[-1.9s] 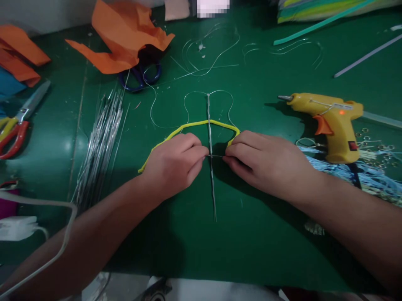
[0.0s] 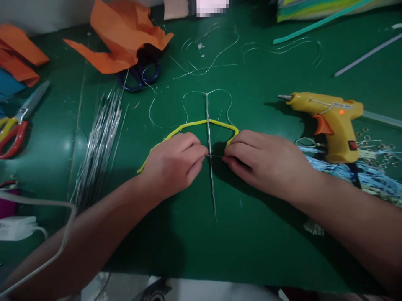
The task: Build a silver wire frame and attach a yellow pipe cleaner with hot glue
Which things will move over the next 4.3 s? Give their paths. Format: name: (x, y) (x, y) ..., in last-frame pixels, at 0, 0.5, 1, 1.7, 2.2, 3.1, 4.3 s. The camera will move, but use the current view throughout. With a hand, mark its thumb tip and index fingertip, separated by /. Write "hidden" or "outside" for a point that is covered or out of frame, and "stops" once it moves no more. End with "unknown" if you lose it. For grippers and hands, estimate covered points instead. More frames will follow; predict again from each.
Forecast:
yellow pipe cleaner: (198, 122) (198, 122) (198, 122) (198, 122) (198, 122) (200, 122) (206, 127)
left hand: (203, 154)/(204, 156) (203, 154)/(204, 156) (203, 154)/(204, 156) (203, 154)/(204, 155) (204, 156)/(206, 156) (204, 157)/(205, 156) (170, 136)/(175, 122)
right hand: (227, 157)/(229, 158) (228, 156)/(228, 157) (228, 157)/(227, 157) (228, 156)/(226, 156) (227, 158)/(226, 157) (237, 146)/(234, 129) (253, 134)/(253, 130)

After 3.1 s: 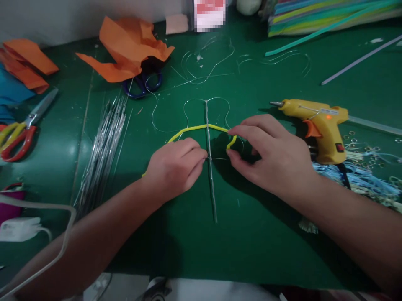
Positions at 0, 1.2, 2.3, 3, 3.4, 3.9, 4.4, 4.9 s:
yellow pipe cleaner: (200, 127) (205, 131) (210, 139) (211, 145) (213, 151) (214, 157) (213, 154) (216, 153)
silver wire frame: (210, 156) (214, 155) (221, 159) (221, 162) (220, 164) stops
left hand: (203, 159)/(205, 158) (171, 139)/(176, 127) (187, 136)/(195, 139) (195, 145)/(199, 142) (196, 149)/(196, 150) (200, 155)/(199, 157) stops
right hand: (234, 149)/(231, 133) (248, 138)/(248, 134) (251, 133)/(243, 131) (253, 132)/(238, 120) (253, 137)/(239, 130) (237, 146)/(234, 148) (241, 151)/(252, 164) (244, 161)/(237, 152)

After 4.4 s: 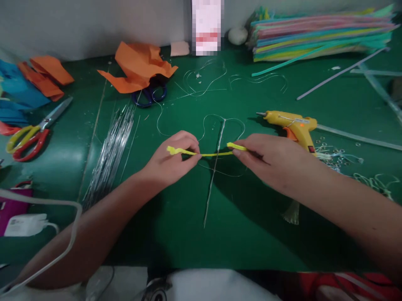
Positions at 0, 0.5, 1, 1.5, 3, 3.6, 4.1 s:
yellow pipe cleaner: (211, 155) (214, 154) (214, 161) (215, 160) (216, 164) stops
left hand: (200, 155)/(198, 158) (200, 155)/(199, 157) (202, 159)/(200, 160) (206, 166)/(206, 165) (205, 164)/(207, 164) (206, 163)/(207, 163) (207, 159)/(208, 163)
right hand: (233, 150)/(243, 162) (237, 160)/(231, 154) (239, 152)/(239, 165) (247, 145)/(239, 150) (236, 165)/(234, 166) (232, 165)/(229, 167) (235, 164)/(221, 165)

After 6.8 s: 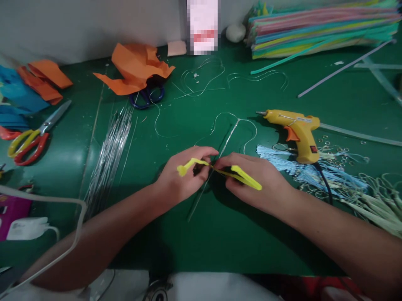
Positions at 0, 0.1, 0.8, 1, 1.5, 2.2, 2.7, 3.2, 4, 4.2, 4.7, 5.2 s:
yellow pipe cleaner: (214, 169) (214, 169) (213, 167) (213, 167) (212, 161) (209, 169) (208, 156) (205, 172) (209, 163) (210, 173) (218, 166) (214, 166)
silver wire frame: (215, 163) (217, 162) (223, 157) (224, 157) (230, 156) (231, 152) (228, 154) (229, 153) (228, 154) (223, 156) (226, 152) (225, 150)
left hand: (204, 164)/(216, 154) (203, 164)/(216, 153) (206, 163)/(213, 153) (208, 163)/(212, 154) (210, 166)/(212, 162) (209, 167)/(208, 162) (210, 161)/(206, 161) (205, 169)/(212, 167) (208, 166)/(211, 165) (209, 170)/(213, 168) (212, 171)/(215, 169) (211, 169)/(215, 172)
right hand: (232, 177)/(216, 169) (229, 175)/(217, 173) (221, 170)/(214, 165) (221, 171)/(214, 169) (217, 169)/(218, 171) (220, 165)/(213, 162) (220, 167)/(214, 164) (223, 167)/(215, 168) (226, 160)/(218, 155) (228, 163)/(220, 167) (231, 151)/(228, 168) (223, 168)/(214, 159)

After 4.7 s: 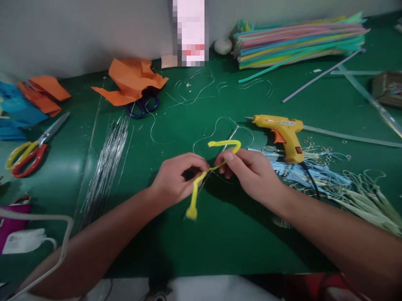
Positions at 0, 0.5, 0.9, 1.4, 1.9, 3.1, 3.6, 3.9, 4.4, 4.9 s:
silver wire frame: (217, 156) (217, 154) (222, 155) (227, 153) (233, 149) (233, 151) (232, 147) (234, 149) (239, 151) (240, 149)
left hand: (206, 174)/(208, 173) (204, 173)/(208, 175) (203, 178)/(208, 181) (202, 177)/(209, 183) (206, 180)/(212, 184) (217, 177)/(210, 172) (213, 171)/(206, 170) (214, 172)/(205, 173) (215, 175)/(211, 175) (215, 173)/(211, 174)
right hand: (222, 155)/(221, 172) (216, 171)/(207, 163) (219, 170)/(213, 172) (217, 176)/(212, 174) (220, 170)/(216, 170) (219, 169)/(212, 172) (221, 169)/(213, 159) (226, 166)/(216, 159) (226, 166)/(221, 170) (227, 166)/(217, 166)

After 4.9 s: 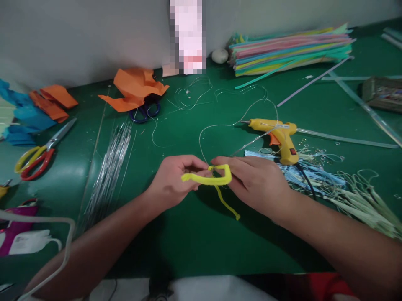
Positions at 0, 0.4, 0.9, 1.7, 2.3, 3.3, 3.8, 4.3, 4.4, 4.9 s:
silver wire frame: (236, 151) (231, 149) (237, 152) (230, 145) (229, 143) (231, 144) (236, 143) (238, 146) stops
right hand: (224, 167)/(215, 168) (222, 169)/(215, 169) (217, 175)/(211, 176) (217, 171)/(215, 166) (217, 172)/(213, 166) (219, 173)/(212, 170) (225, 165)/(214, 166) (223, 168)/(216, 171) (221, 168)/(217, 171) (221, 171)/(214, 170)

